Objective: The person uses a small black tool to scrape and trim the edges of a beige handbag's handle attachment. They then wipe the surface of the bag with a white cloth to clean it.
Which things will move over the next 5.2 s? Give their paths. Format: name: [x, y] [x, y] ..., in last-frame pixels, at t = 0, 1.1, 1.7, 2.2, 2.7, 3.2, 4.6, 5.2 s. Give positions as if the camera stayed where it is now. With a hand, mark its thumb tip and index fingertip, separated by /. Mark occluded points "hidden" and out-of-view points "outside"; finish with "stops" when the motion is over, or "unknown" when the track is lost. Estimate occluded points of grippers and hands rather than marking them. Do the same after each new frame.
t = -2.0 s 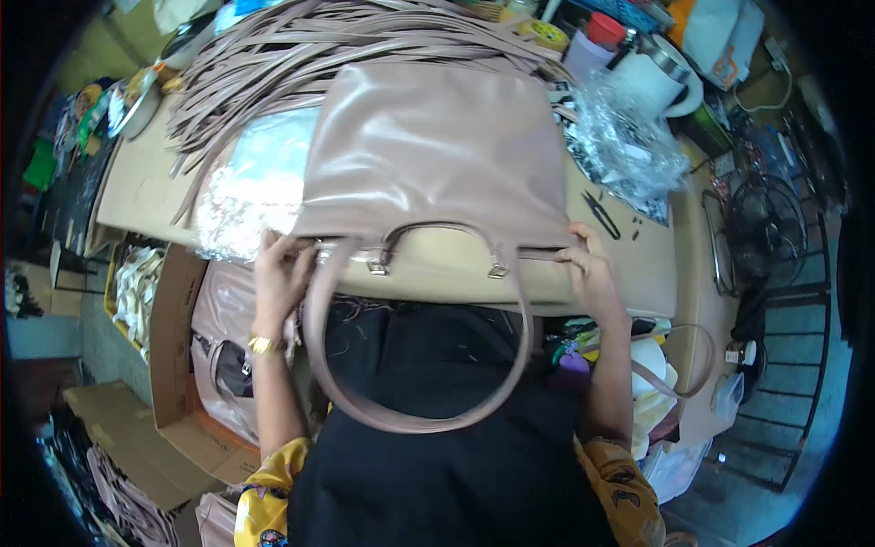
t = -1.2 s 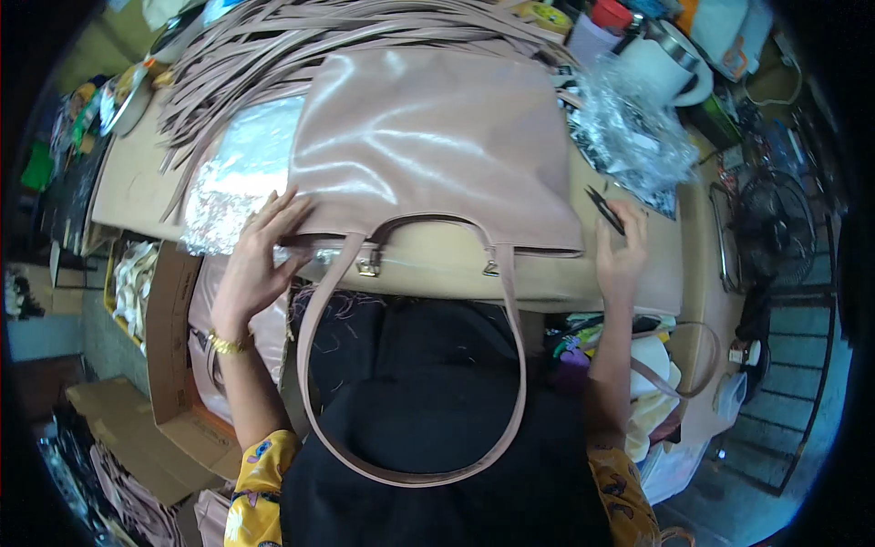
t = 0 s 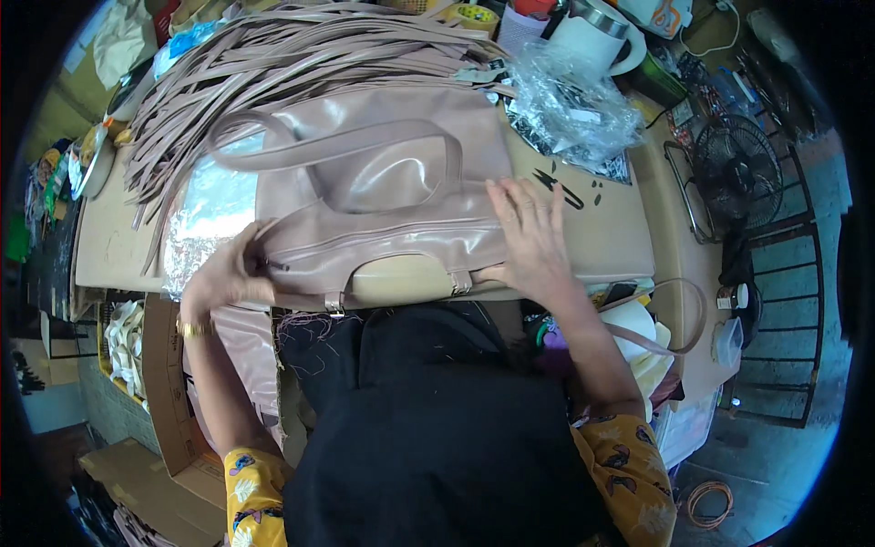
beige leather handbag: [383, 198] [405, 246] [406, 261] [396, 274] [389, 208] [402, 201] [402, 223] [394, 234]
small whitish cloth: [477, 77] [477, 77] [477, 77] [477, 77] [477, 77] [477, 77] [483, 75] [384, 181]
left hand: [281, 279]/[278, 220] [277, 216]/[287, 208] [266, 220]/[261, 242] [267, 247]/[279, 251] [312, 163]/[307, 123] [347, 140]/[338, 134] [374, 199]/[370, 179] [372, 193]/[360, 190]
right hand: [484, 270]/[496, 180] [512, 202]/[498, 189] [503, 186]/[508, 180] [544, 180]/[535, 195] [563, 138]/[567, 137] [461, 132]/[462, 120] [490, 72]/[491, 69] [405, 185]/[410, 180]

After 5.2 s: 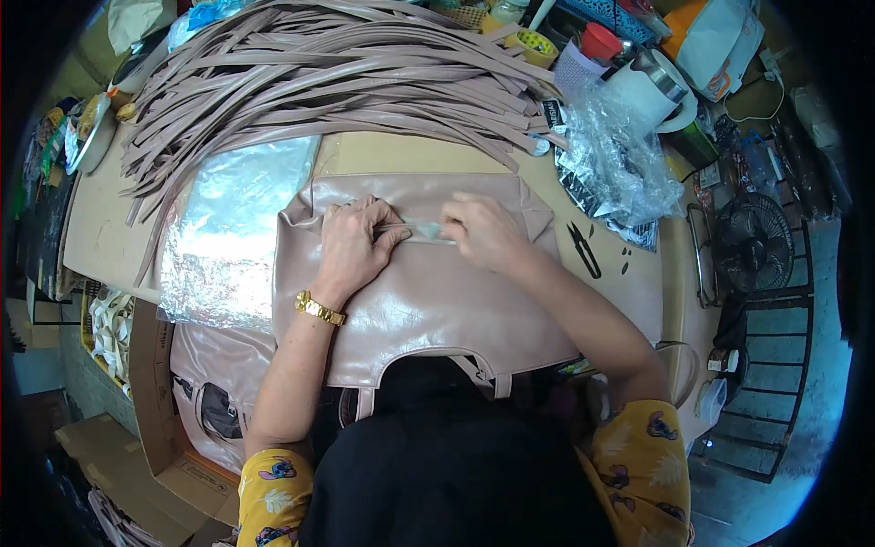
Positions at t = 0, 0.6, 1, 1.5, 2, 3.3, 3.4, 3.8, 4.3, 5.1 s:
beige leather handbag: [424, 280] [423, 279] [422, 283] [422, 284] [432, 296] [428, 302] [426, 302] [429, 307] [435, 199] [407, 202]
small whitish cloth: [428, 230] [411, 221] [410, 228] [444, 232] [474, 193] [410, 223] [406, 226] [402, 223] [568, 218] [353, 267]
left hand: [407, 233]/[394, 227] [407, 235]/[393, 227] [405, 236]/[393, 231] [411, 233]/[396, 186] [413, 221]/[406, 198] [398, 227]/[398, 223] [396, 225]/[396, 223] [387, 223]/[385, 218] [385, 97]/[385, 67] [383, 324]/[342, 233]
right hand: [444, 230]/[449, 225] [418, 222]/[427, 215] [420, 223]/[427, 218] [458, 226]/[462, 226] [483, 199]/[487, 197] [426, 230]/[429, 227] [420, 227]/[426, 224] [419, 233]/[417, 218] [573, 229]/[576, 226] [368, 263]/[368, 262]

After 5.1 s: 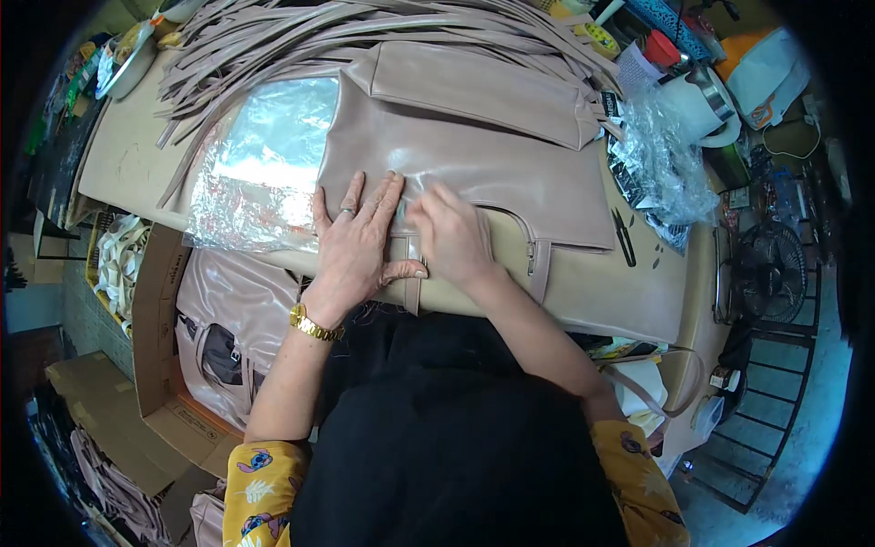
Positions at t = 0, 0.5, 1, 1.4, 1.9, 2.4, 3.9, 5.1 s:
beige leather handbag: [465, 157] [469, 155] [474, 161] [477, 159] [479, 160] [475, 159] [469, 164] [471, 184]
small whitish cloth: [406, 211] [404, 215] [517, 253] [509, 242] [515, 256] [514, 257] hidden hidden
left hand: [423, 275]/[396, 176] [422, 279]/[388, 172] [532, 280]/[518, 192] [523, 285]/[510, 191] [524, 281]/[509, 186] [523, 286]/[507, 188] [407, 273]/[366, 177] [377, 176]/[357, 188]
right hand: [417, 211]/[417, 210] [410, 212]/[417, 213] [533, 240]/[536, 235] [515, 232]/[519, 232] [518, 244]/[522, 244] [524, 241]/[527, 242] [517, 162]/[524, 147] [408, 230]/[397, 191]

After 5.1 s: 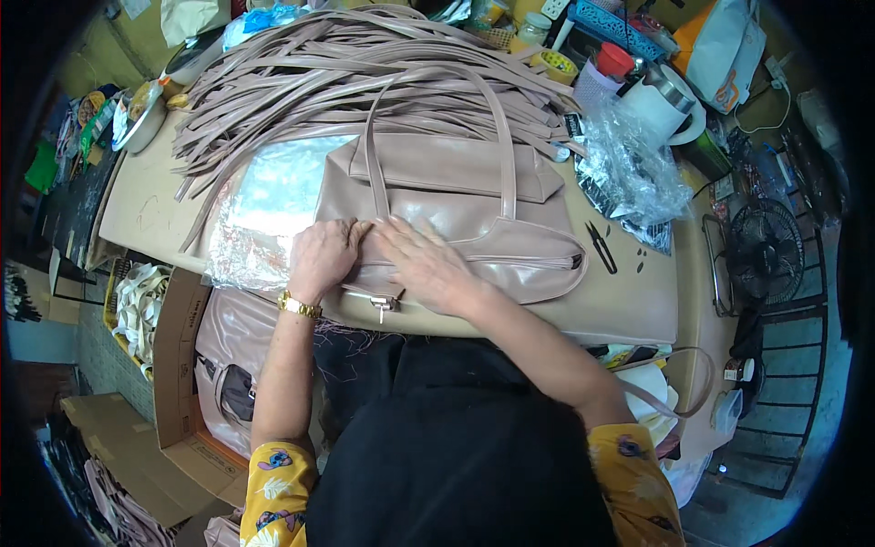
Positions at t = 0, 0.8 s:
left hand: [367, 221]/[352, 233] [341, 154]/[340, 147]
right hand: [397, 265]/[385, 232] [526, 172]/[528, 167]

